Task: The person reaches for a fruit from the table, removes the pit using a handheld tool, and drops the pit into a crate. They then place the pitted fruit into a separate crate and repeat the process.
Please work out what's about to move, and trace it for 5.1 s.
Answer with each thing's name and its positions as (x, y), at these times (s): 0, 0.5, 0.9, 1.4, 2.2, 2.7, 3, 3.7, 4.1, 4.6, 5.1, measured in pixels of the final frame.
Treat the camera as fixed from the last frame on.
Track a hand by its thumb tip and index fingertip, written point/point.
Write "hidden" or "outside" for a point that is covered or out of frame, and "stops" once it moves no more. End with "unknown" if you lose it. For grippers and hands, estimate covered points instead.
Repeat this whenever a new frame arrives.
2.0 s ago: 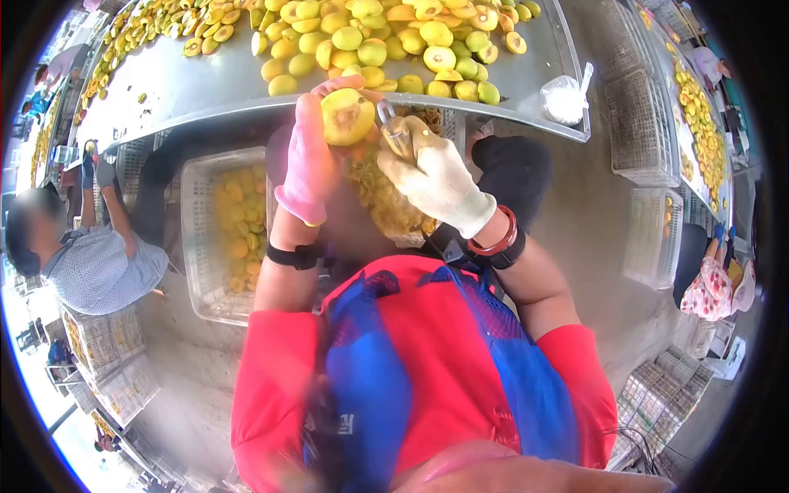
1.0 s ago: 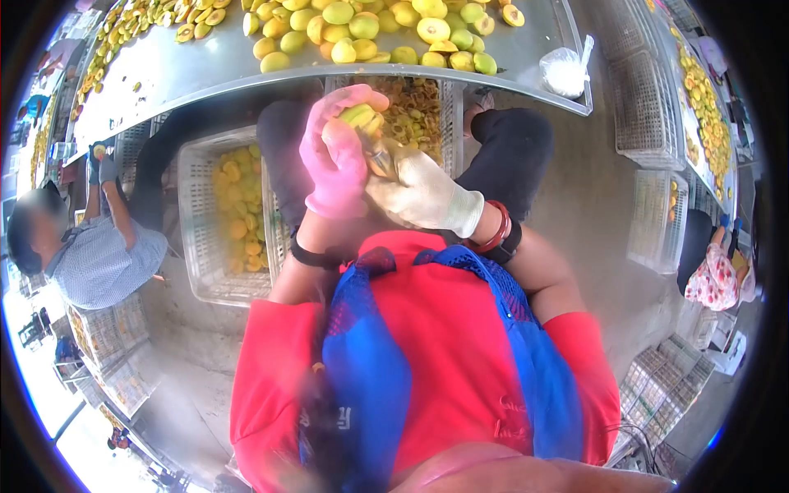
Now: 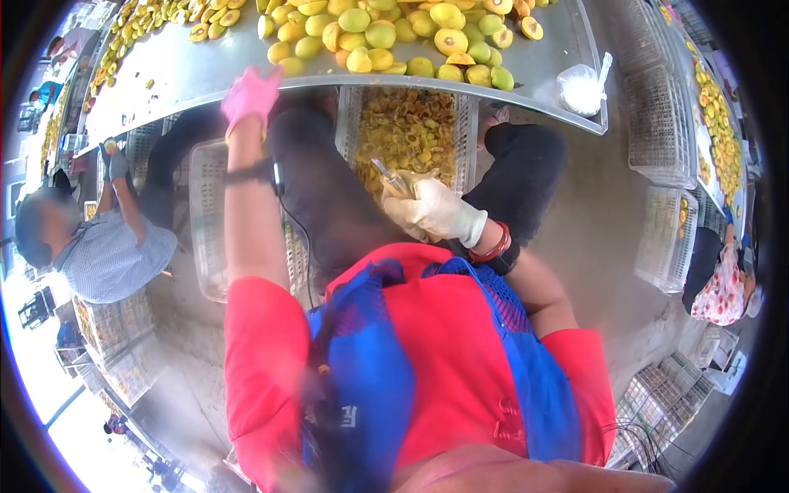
metal pitting tool: (391, 179) (410, 165) (404, 140) (415, 149) (405, 160) (384, 176) (398, 166) (414, 155) (409, 150) (413, 137) (424, 140)
yellow peach half: (291, 67) (313, 49) (378, 110) (408, 127) (395, 130) (369, 143) (218, 154) hidden hidden hidden hidden
orange-yellow peach half: (330, 37) (330, 37) (330, 37) (330, 37) (330, 37) (330, 37) (330, 37) (330, 32) (320, 42) (379, 94) (406, 115)
left hand: (281, 69)/(250, 70) (307, 44)/(302, 42) (327, 75)/(386, 78) (359, 103)/(397, 91) (367, 140)/(393, 93) (330, 131)/(375, 107) (204, 150)/(208, 138) (340, 38)/(319, 29) (318, 43)/(311, 30) (378, 101)/(363, 65) (373, 99)/(379, 86)
right hand: (387, 207)/(394, 208) (405, 193)/(413, 193) (400, 168)/(407, 143) (404, 175)/(403, 150) (400, 192)/(396, 191) (375, 206)/(377, 206) (394, 192)/(383, 174) (408, 173)/(410, 175) (403, 172)/(406, 168) (404, 162)/(413, 145) (409, 162)/(408, 152)

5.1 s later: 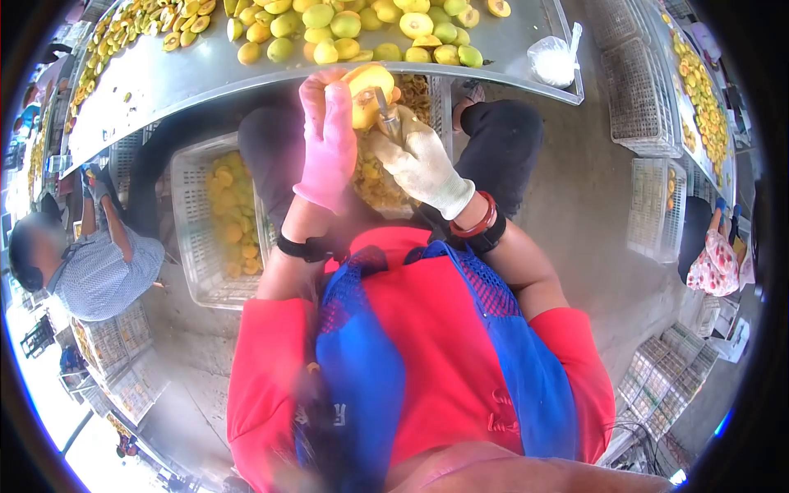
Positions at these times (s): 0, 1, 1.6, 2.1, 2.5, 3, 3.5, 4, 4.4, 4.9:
metal pitting tool: (387, 117) (383, 134) (388, 134) (389, 140) (385, 121) (367, 125) (374, 149) (363, 142) (363, 159) (380, 157)
yellow peach half: (325, 53) (325, 53) (325, 53) (326, 45) (328, 71) (351, 108) (348, 118) (346, 108) (348, 125) (210, 135)
left hand: (332, 82)/(340, 70) (348, 108)/(364, 76) (199, 138)/(181, 146) (344, 50)/(314, 39) (297, 62)/(329, 49) (312, 89)/(354, 83) (309, 86)/(363, 101) (297, 84)/(353, 83) (320, 105)/(357, 113) (188, 118)/(201, 125)
right hand: (373, 139)/(373, 130) (371, 161)/(375, 167) (381, 157)/(390, 161) (382, 160)/(390, 163) (379, 145)/(386, 127) (363, 150)/(372, 121) (365, 168)/(362, 149) (353, 165)/(351, 164) (353, 184)/(355, 182) (377, 181)/(380, 182)

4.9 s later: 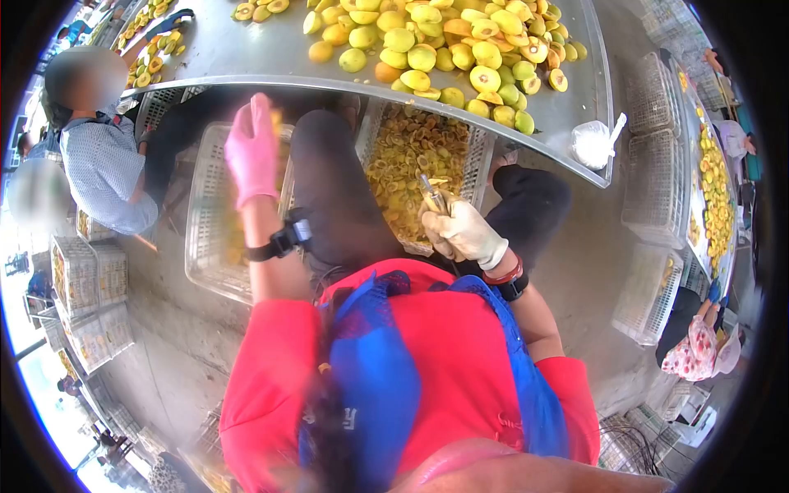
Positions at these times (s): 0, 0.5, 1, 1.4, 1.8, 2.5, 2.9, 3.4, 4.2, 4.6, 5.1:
metal pitting tool: (433, 197) (423, 187) (417, 186) (421, 185) (422, 158) (418, 181) (415, 187) (417, 184) (396, 215) (428, 195) (449, 186)
orange peach half: (320, 52) (322, 47) (323, 66) (324, 95) (383, 123) (394, 159) (402, 160) (416, 154) (375, 156) hidden hidden
green-yellow peach half: (353, 60) (353, 60) (353, 60) (365, 69) (372, 67) (372, 67) (372, 67) (372, 67) (372, 67) (372, 67) (383, 71)
left hand: (261, 97)/(266, 108) (324, 56)/(316, 35) (352, 66)/(349, 46) (344, 46)/(379, 48) (356, 88)/(394, 100) (348, 116)/(410, 130) (365, 118)/(416, 138) (383, 114)/(428, 130) (324, 112)/(386, 123) (265, 110)/(243, 112) (375, 71)/(359, 64)
right hand: (425, 219)/(427, 220) (416, 205)/(417, 207) (411, 203)/(412, 203) (416, 201)/(414, 201) (413, 182)/(421, 163) (404, 207)/(401, 198) (405, 207)/(401, 207) (404, 200)/(407, 201) (391, 243)/(391, 236) (419, 206)/(421, 212) (433, 183)/(436, 188)

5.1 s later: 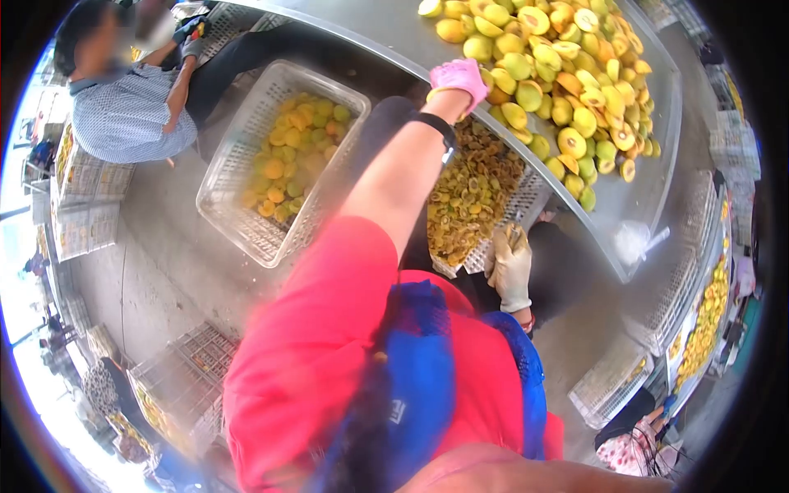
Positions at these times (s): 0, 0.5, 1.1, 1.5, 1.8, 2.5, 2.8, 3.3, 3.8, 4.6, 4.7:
metal pitting tool: (512, 237) (557, 207) (547, 213) (541, 218) (514, 210) (509, 221) (507, 231) (511, 243) (521, 250) (510, 253) (507, 252)
green-yellow peach half: (506, 104) (520, 120) (534, 195) (509, 151) (500, 173) (523, 198) (526, 205) (529, 222) (541, 233) (528, 236) (528, 232)
left hand: (482, 89)/(466, 73) (532, 138)/(526, 118) (547, 209)/(534, 179) (528, 160)/(521, 143) (485, 127)/(517, 148) (516, 176)/(532, 181) (520, 175)/(538, 187) (524, 192)/(542, 208) (541, 231)/(552, 219) (533, 217)/(538, 225) (535, 210)/(540, 223)
right hand: (499, 228)/(498, 232) (538, 207)/(557, 192) (533, 204)/(549, 189) (523, 215)/(539, 197) (501, 223)/(511, 215) (488, 231)/(492, 218) (493, 235)/(498, 223) (493, 249)/(491, 248) (498, 276)/(494, 258) (492, 273)/(485, 263) (492, 261)/(490, 251)

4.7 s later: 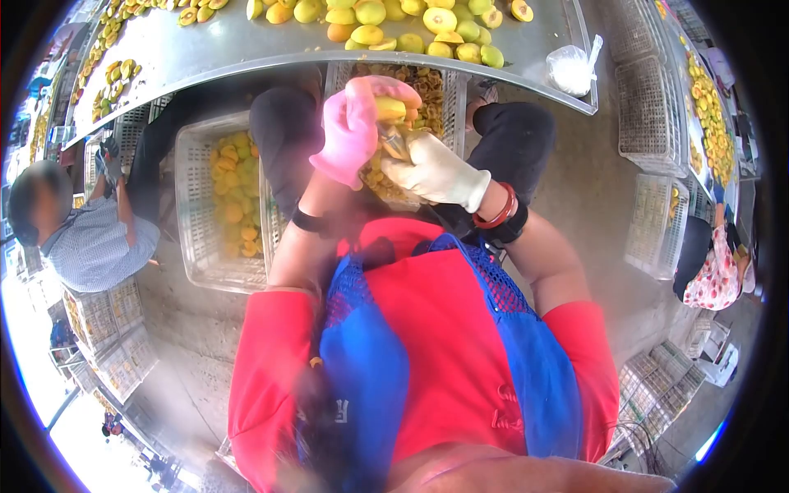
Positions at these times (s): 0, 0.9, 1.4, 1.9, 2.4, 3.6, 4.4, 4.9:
metal pitting tool: (393, 143) (397, 141) (412, 136) (412, 128) (493, 108) (461, 122) (456, 138) (448, 148)
yellow peach half: hidden hidden hidden (399, 54) hidden hidden (445, 112) (445, 121)
left hand: (374, 88)/(401, 96) (243, 81)/(217, 69) (348, 13)/outside (382, 41)/(385, 34) (408, 114)/(405, 109) (425, 195)/(422, 185) (443, 105)/(442, 96) (435, 112)/(437, 96)
right hand: (381, 161)/(378, 154) (393, 164)/(395, 160) (407, 156)/(414, 160) (405, 150)/(412, 145) (477, 118)/(475, 122) (454, 129)/(456, 126) (444, 155)/(450, 147) (438, 159)/(436, 157)

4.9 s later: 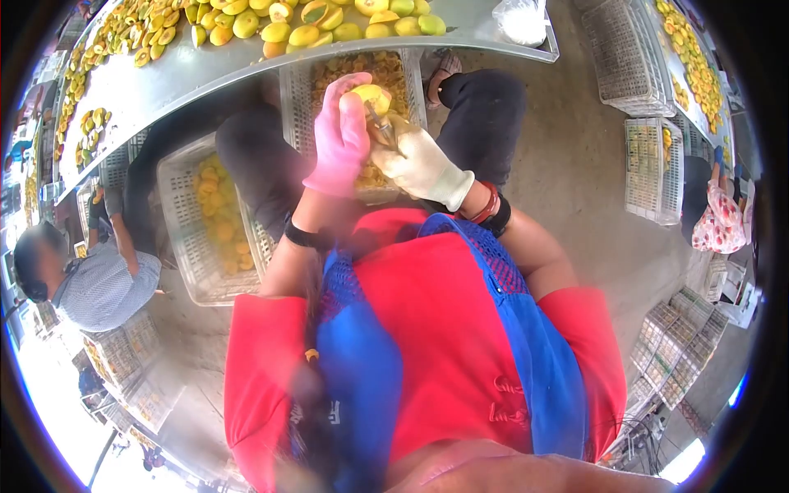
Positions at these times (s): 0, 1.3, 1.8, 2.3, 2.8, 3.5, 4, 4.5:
metal pitting tool: (380, 127) (364, 116) (362, 66) (374, 59) (377, 54) (373, 59) (367, 45) (381, 47)
left hand: (352, 95)/(360, 78) (238, 107)/(237, 96) (341, 141)/(332, 152) (346, 133)/(335, 140) (369, 143)/(355, 145) (385, 137)/(369, 133) (371, 104)/(366, 101) (251, 17)/(227, 21)
right hand: (370, 140)/(371, 138) (368, 132)/(374, 121) (368, 78)/(359, 58) (378, 72)/(362, 48) (376, 65)/(366, 44) (374, 70)/(362, 48) (369, 57)/(362, 37) (377, 62)/(380, 48)

